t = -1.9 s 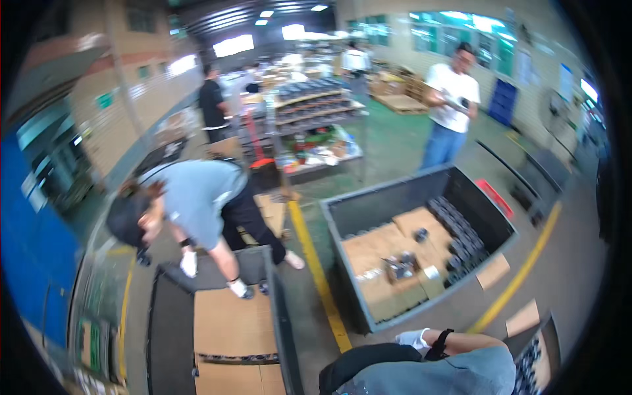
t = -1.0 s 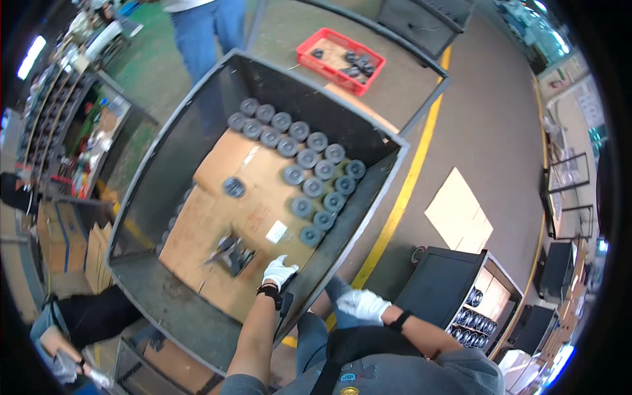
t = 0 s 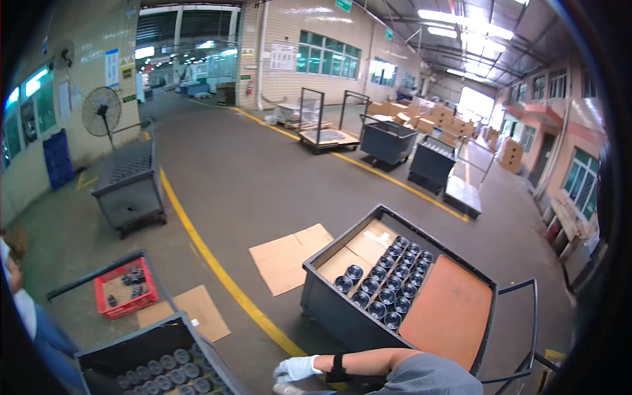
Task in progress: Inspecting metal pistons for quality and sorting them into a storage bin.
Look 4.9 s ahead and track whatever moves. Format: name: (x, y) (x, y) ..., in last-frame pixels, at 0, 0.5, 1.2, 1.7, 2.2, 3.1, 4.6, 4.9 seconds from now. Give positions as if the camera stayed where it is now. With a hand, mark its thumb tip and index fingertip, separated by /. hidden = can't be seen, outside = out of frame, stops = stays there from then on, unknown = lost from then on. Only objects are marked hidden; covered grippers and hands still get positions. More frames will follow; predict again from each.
dark gray metal piston: outside outside outside (208, 386) outside outside outside outside
left hand: outside outside outside (326, 353)/(325, 347) outside outside outside outside
right hand: (278, 383)/(275, 379) outside outside outside outside outside outside/(244, 378) outside

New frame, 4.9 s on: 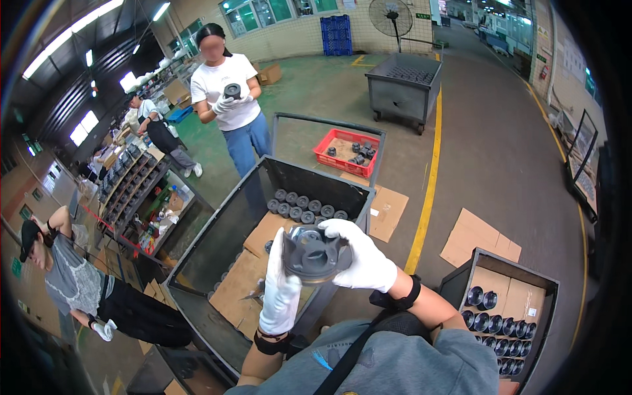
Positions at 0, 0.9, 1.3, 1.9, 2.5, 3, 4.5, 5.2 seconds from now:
dark gray metal piston: (315, 255) (307, 287) (459, 351) (497, 328) (490, 310) (497, 304) hidden hidden
left hand: (297, 277)/(278, 232) (289, 280)/(297, 251) (351, 320)/(367, 307) (313, 333)/(317, 328) (317, 351)/(325, 343) (380, 349)/(389, 335) (319, 284)/(316, 286) (325, 266)/(313, 267)
right hand: (329, 278)/(326, 234) (323, 296)/(328, 271) (459, 357)/(459, 348) (492, 332)/(491, 331) (488, 315)/(488, 312) (491, 310)/(491, 312) (368, 250)/(367, 255) (410, 268)/(412, 271)

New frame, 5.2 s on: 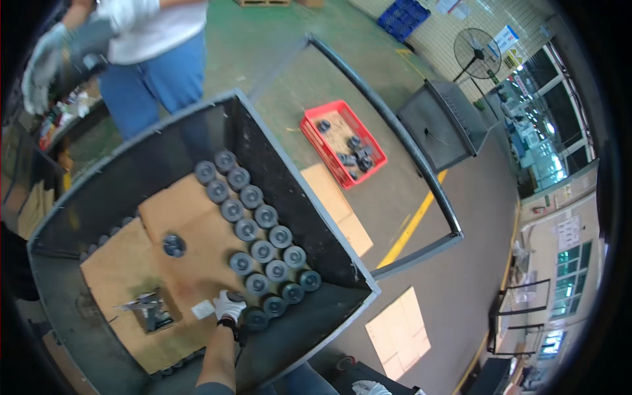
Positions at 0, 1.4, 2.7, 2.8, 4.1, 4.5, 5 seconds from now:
right hand: (354, 389)/(352, 387) outside unknown

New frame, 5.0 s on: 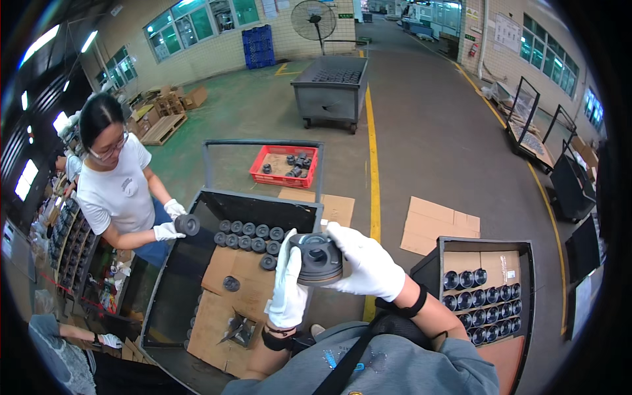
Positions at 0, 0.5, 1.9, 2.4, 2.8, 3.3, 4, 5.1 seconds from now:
dark gray metal piston: (316, 259) (324, 258) (312, 265) (306, 267) (392, 233) (501, 262) (480, 289) hidden
left hand: (288, 251)/(296, 233) (349, 264)/(337, 241) (314, 260)/(319, 235) (270, 238)/(298, 239) (376, 211)/(392, 218) (331, 296)/(331, 301) (339, 285)/(333, 297) (285, 337)/(283, 343)
right hand: (326, 282)/(326, 227) (342, 282)/(343, 231) (337, 280)/(331, 264) (335, 287)/(342, 243) (397, 247)/(394, 244) (495, 258)/(492, 265) (474, 284)/(474, 291) (299, 261)/(294, 254)

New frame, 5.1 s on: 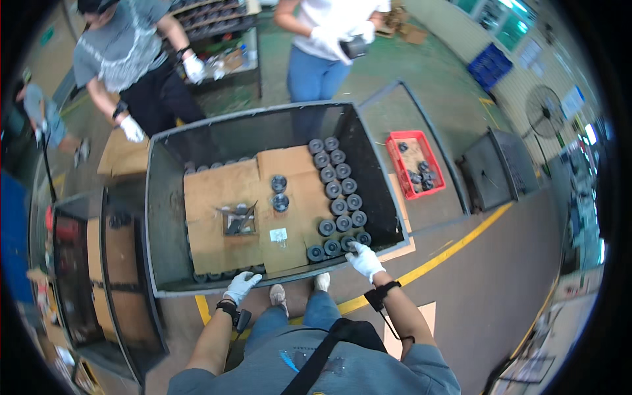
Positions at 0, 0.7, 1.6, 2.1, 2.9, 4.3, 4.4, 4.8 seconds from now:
dark gray metal piston: (316, 254) (315, 250) (285, 243) (302, 231) (401, 369) (399, 386) (398, 386) (389, 383)
left hand: (260, 277)/(253, 274) (324, 266)/(317, 251) (296, 249)/(293, 230) (304, 269)/(296, 208) (364, 369)/(391, 333) (392, 346)/(414, 337) (392, 349)/(414, 337) (389, 344)/(409, 327)
right hand: (347, 255)/(351, 244) (369, 285)/(372, 284) (335, 257)/(332, 254) (332, 227)/(321, 217) (401, 349)/(395, 341) (392, 388)/(424, 371) (387, 390)/(423, 372) outside/(411, 377)

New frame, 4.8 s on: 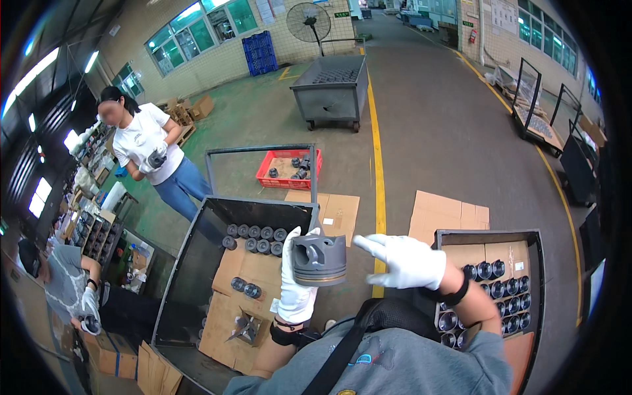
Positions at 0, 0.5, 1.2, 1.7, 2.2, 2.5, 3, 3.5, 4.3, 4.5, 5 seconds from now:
dark gray metal piston: (319, 261) (353, 251) (347, 245) (332, 249) (293, 273) (304, 243) (386, 232) (497, 242) (504, 273) (506, 273) (512, 263)
left hand: (294, 250)/(298, 230) (338, 262)/(324, 228) (329, 248)/(329, 226) (330, 254)/(307, 219) (285, 255)/(308, 242) (308, 244)/(328, 244) (370, 235)/(386, 236) (439, 239)/(440, 237) (380, 246)/(384, 250) (379, 240)/(382, 244) (332, 284)/(332, 281)
right hand: (375, 280)/(364, 239) (353, 275)/(352, 226) (348, 274)/(359, 213) (344, 270)/(348, 226) (326, 302)/(320, 251) (331, 274)/(340, 229) (413, 246)/(413, 217) (485, 258)/(481, 255) (493, 275)/(494, 280) (493, 274)/(496, 279) (468, 284)/(467, 283)

